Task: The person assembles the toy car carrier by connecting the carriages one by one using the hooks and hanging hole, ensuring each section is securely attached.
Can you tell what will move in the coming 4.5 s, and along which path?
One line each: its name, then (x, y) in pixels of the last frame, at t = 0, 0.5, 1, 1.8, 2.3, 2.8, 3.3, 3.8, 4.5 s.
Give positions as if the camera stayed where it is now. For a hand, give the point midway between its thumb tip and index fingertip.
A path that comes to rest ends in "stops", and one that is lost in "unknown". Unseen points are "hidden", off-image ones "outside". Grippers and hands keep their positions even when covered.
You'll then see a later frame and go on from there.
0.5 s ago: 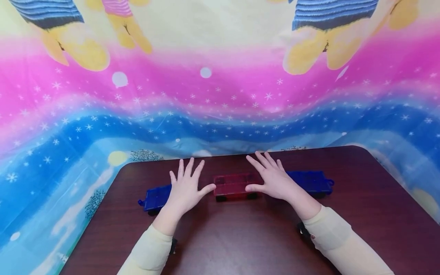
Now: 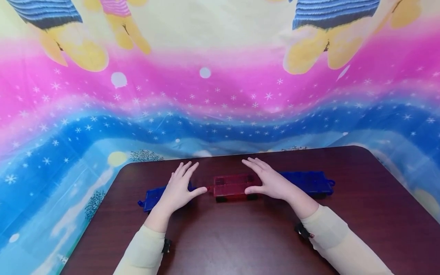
blue toy carriage: (161, 197) (161, 197) (161, 197) (168, 196) (169, 196) (175, 195) (180, 193) stops
left hand: (204, 176) (201, 184) (198, 188) (197, 192) (198, 192) (202, 189) (208, 187) (210, 188) (211, 190)
right hand: (247, 175) (246, 182) (246, 186) stops

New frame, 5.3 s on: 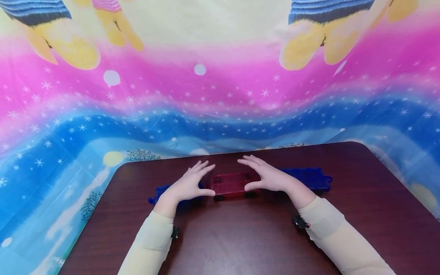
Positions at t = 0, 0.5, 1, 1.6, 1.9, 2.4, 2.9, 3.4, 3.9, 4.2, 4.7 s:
blue toy carriage: (304, 180) (304, 180) (304, 180) (299, 180) (299, 180) (299, 180) (298, 181) (295, 181) (291, 181) stops
left hand: (217, 179) (235, 176) (246, 179) (246, 186) stops
right hand: (243, 174) (262, 169) (284, 174) (290, 179) (291, 181) (290, 182) (289, 182) (286, 182) (282, 182) stops

